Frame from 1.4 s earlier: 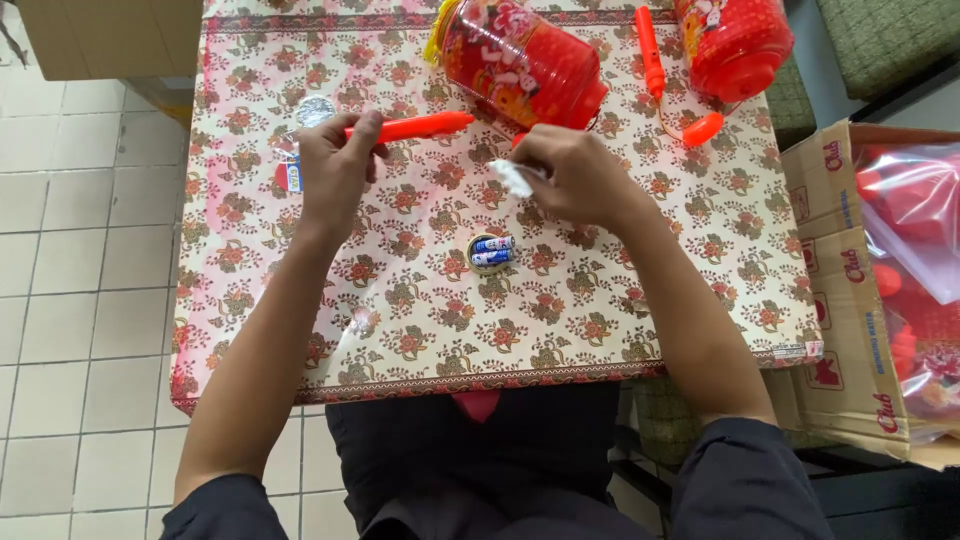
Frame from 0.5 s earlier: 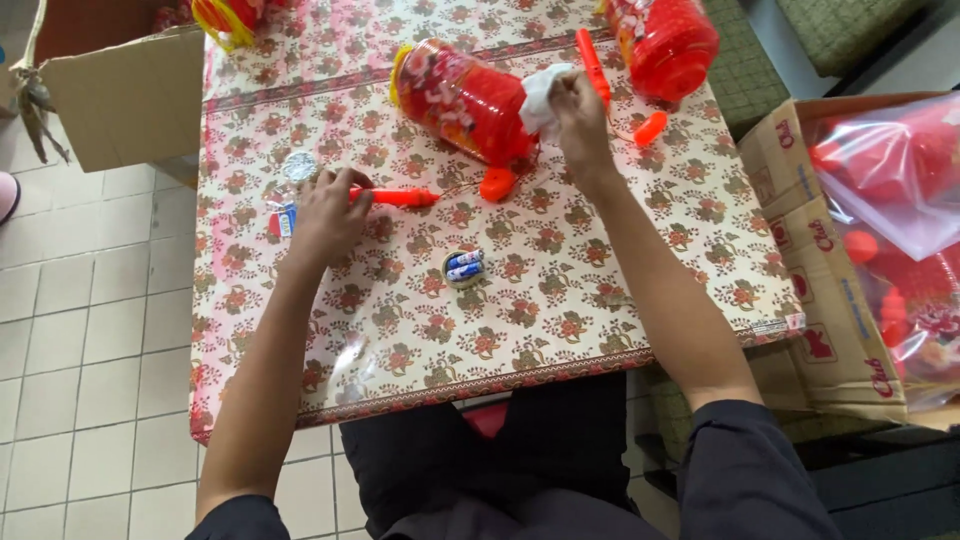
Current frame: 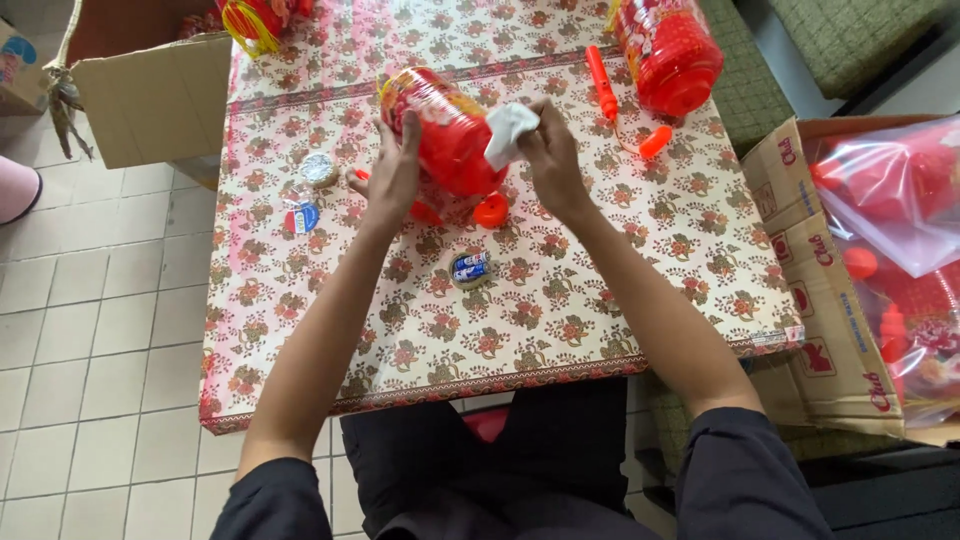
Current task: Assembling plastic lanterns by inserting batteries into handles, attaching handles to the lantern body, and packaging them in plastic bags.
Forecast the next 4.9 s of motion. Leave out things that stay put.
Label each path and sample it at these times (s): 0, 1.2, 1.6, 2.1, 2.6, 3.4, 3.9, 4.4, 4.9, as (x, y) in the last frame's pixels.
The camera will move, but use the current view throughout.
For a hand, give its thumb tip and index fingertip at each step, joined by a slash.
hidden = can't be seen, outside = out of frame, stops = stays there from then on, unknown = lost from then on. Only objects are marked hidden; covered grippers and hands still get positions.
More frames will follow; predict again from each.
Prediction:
red plastic lantern with yellow tassel: (444, 132) (374, 132) (402, 149) (379, 139) (381, 160) (346, 140) (378, 143) (381, 153) (351, 135)
white tissue: (509, 132) (395, 142) (418, 100) (391, 140) (365, 123) (341, 134) (369, 80) (383, 139) (381, 144)
left hand: (405, 116)/(373, 117) (334, 161)/(338, 112) (398, 174)/(373, 112) (342, 139)/(349, 115) (304, 134)/(334, 100) (294, 133)/(310, 111) (297, 123)/(358, 132) (333, 136)/(352, 120) (272, 130)/(311, 111)
right hand: (517, 126)/(513, 127) (430, 197)/(405, 129) (413, 149)/(412, 93) (403, 199)/(399, 124) (397, 176)/(376, 104) (360, 206)/(359, 119) (354, 160)/(355, 90) (361, 236)/(372, 154) (385, 178)/(390, 131)

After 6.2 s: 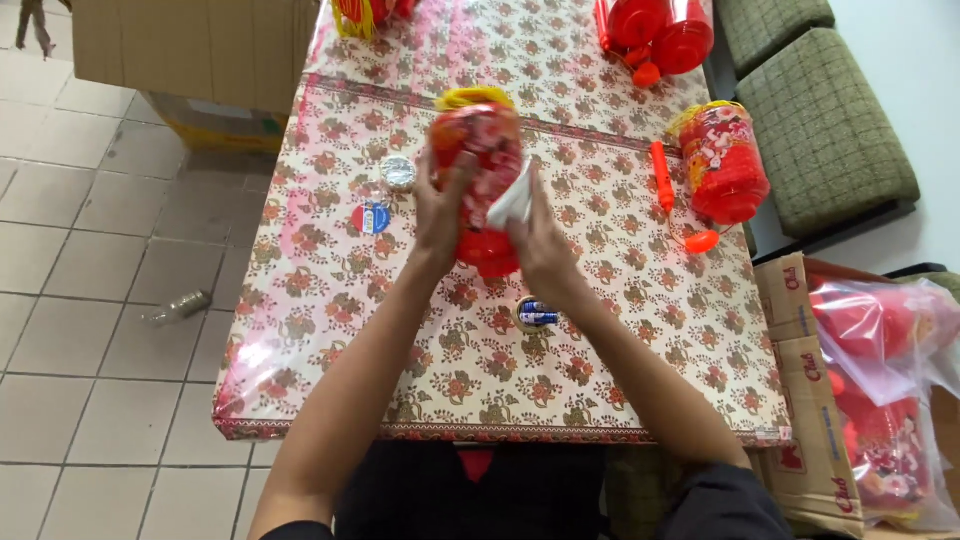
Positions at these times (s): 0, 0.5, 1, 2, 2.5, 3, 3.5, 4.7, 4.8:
red plastic lantern with yellow tassel: (478, 180) (488, 187) (513, 191) (488, 165) (441, 133) (474, 182) (496, 191) (580, 170) (584, 175)
white tissue: (513, 198) (534, 184) (529, 211) (534, 185) (578, 193) (568, 228) (553, 248) (569, 260) (569, 260)
left hand: (483, 153)/(458, 132) (462, 153)/(479, 150) (510, 168)/(510, 168) (485, 149)/(473, 134) (429, 124)/(426, 102) (502, 149)/(463, 145) (546, 184)/(496, 138) (505, 166)/(511, 141) (527, 197)/(515, 164)
right hand: (500, 212)/(516, 162) (535, 192)/(501, 192) (548, 225)/(555, 169) (541, 189)/(522, 211) (594, 180)/(592, 177) (583, 231)/(573, 220) (575, 227)/(575, 222) (640, 202)/(589, 178) (641, 202)/(588, 180)

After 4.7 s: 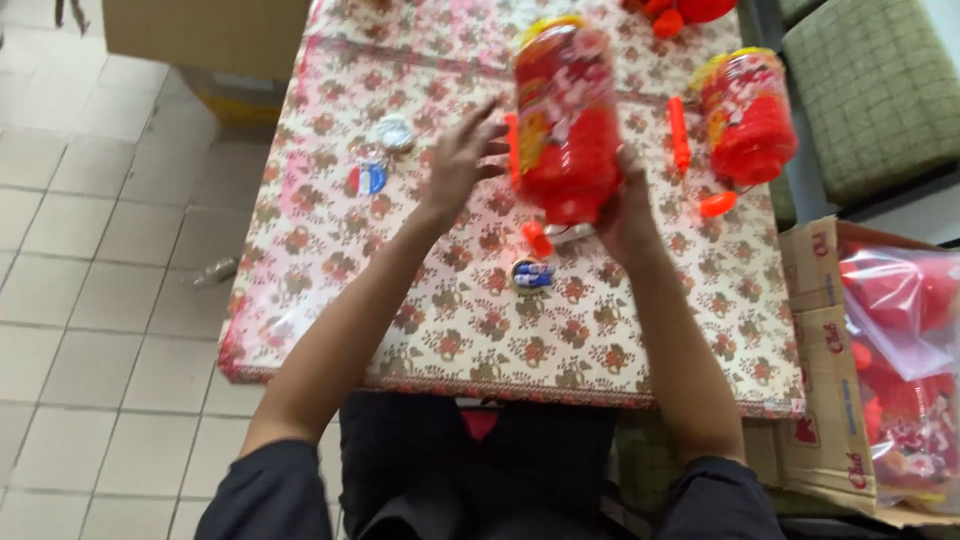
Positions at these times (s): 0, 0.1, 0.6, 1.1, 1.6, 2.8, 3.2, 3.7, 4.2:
red plastic lantern with yellow tassel: (566, 120) (570, 125) (581, 131) (643, 103) (669, 126) (679, 118) stops
orange-red lantern handle: (513, 150) (514, 155) (500, 138) (587, 104) (620, 116) stops
red plastic lantern with yellow tassel: outside outside outside outside outside outside outside outside (540, 130)
orange-red lantern handle: outside outside outside outside outside outside outside (496, 0) (534, 53)
left hand: (491, 120)/(500, 95) (521, 155)/(509, 122) (513, 137)/(511, 121) (615, 119)/(589, 77) (644, 124)/(617, 96) outside outside outside (509, 165)/(457, 118)
right hand: (622, 150)/(578, 131) (623, 150)/(577, 133) (638, 144)/(585, 137) (709, 109)/(693, 112) (711, 127)/(712, 129) (680, 174)/(680, 168) (684, 184)/(679, 182) (659, 190)/(656, 186) (586, 176)/(578, 168)

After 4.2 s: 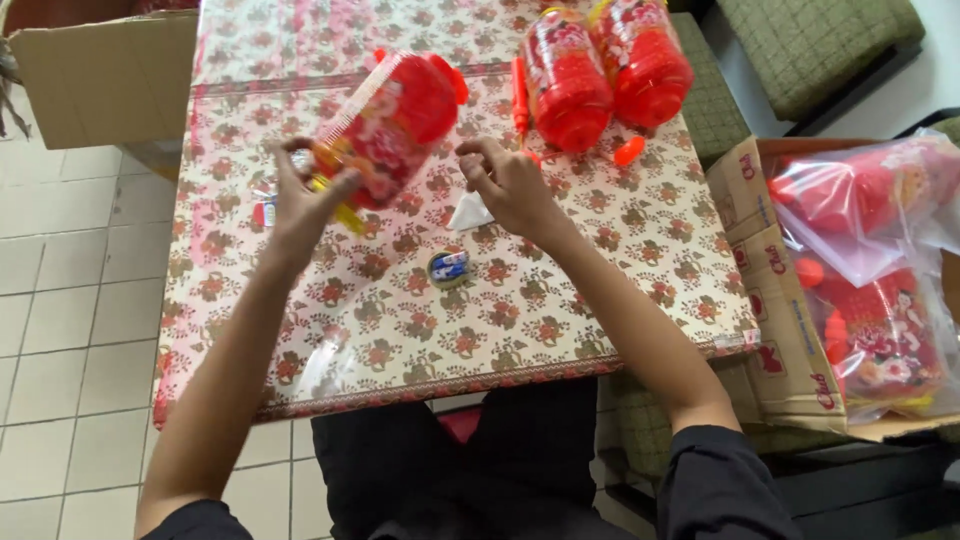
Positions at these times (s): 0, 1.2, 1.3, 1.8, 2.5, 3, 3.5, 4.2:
red plastic lantern with yellow tassel: (386, 132) (378, 176) (371, 189) (355, 230) (262, 118) (369, 161) (352, 172) (352, 172)
orange-red lantern handle: (381, 57) (388, 78) (388, 78) (403, 105) (503, 185) (503, 214) (454, 232) (444, 213)
orange-red handle cap: hidden (391, 103) (391, 103) (404, 132) (468, 176) (467, 218) (416, 236) (406, 220)
left hand: (366, 174)/(314, 139) (370, 231)/(326, 166) (354, 254)/(328, 183) (308, 279)/(314, 213) (223, 165)/(209, 85) (324, 204)/(330, 134) (322, 227)/(323, 137) (440, 238)/(430, 216)
right hand: (459, 165)/(458, 158) (439, 274)/(447, 257) (454, 227)/(459, 230) (442, 105)/(400, 100) (533, 206)/(529, 178) (520, 227)/(519, 207) (472, 247)/(477, 231) (468, 237)/(469, 221)

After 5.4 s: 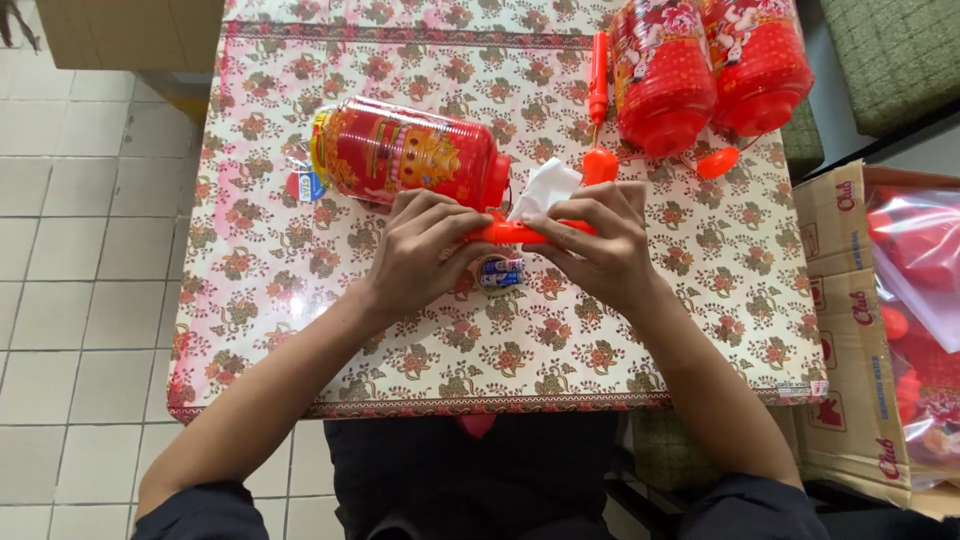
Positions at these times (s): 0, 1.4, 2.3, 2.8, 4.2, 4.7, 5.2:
orange-red lantern handle: (528, 233) (520, 222) (522, 223) (524, 227) (572, 241) (555, 253) (569, 251)
orange-red handle cap: (480, 233) (466, 217) (468, 215) (471, 219) (475, 234) (481, 248) (467, 248)
left hand: (494, 243)/(489, 219) (479, 224)/(472, 201) (481, 222)/(475, 201) (484, 226)/(478, 207) (498, 254)/(485, 224) (496, 256)/(494, 242) (480, 242)/(477, 236)
right hand: (524, 240)/(528, 223) (559, 213)/(545, 197) (544, 217)/(543, 193) (537, 222)/(534, 200) (571, 250)/(569, 222) (523, 261)/(528, 246) (513, 267)/(516, 255)

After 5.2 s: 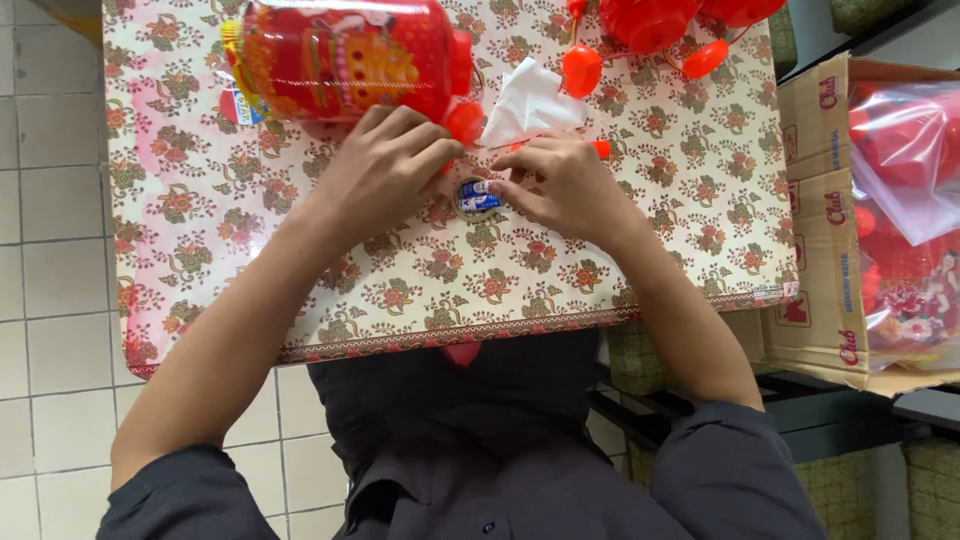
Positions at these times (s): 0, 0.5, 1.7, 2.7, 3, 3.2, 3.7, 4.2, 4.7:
orange-red lantern handle: (570, 152) (570, 152) (531, 172) (516, 169) (542, 158) (563, 141) (579, 140) (548, 163) (539, 178)
blue and white AA battery: (478, 189) (498, 170) (474, 170) (468, 164) hidden hidden hidden hidden hidden
blue and white AA battery: (480, 202) (480, 202) (480, 202) (480, 202) (480, 202) (480, 202) (471, 155) (477, 157) (487, 168)
left hand: (456, 161)/(452, 153) (472, 169)/(476, 150) (476, 171)/(467, 145) (486, 190)/(466, 142) (505, 204)/(518, 144) (483, 167)/(474, 147) (490, 173)/(484, 147) (470, 168)/(451, 149) (492, 181)/(483, 153)
right hand: (494, 188)/(496, 175) (508, 173)/(509, 158) (510, 185)/(512, 162) (510, 183)/(509, 153) (521, 169)/(523, 133) (543, 151)/(549, 119) (549, 152)/(559, 118) (519, 177)/(527, 146) (507, 191)/(510, 162)

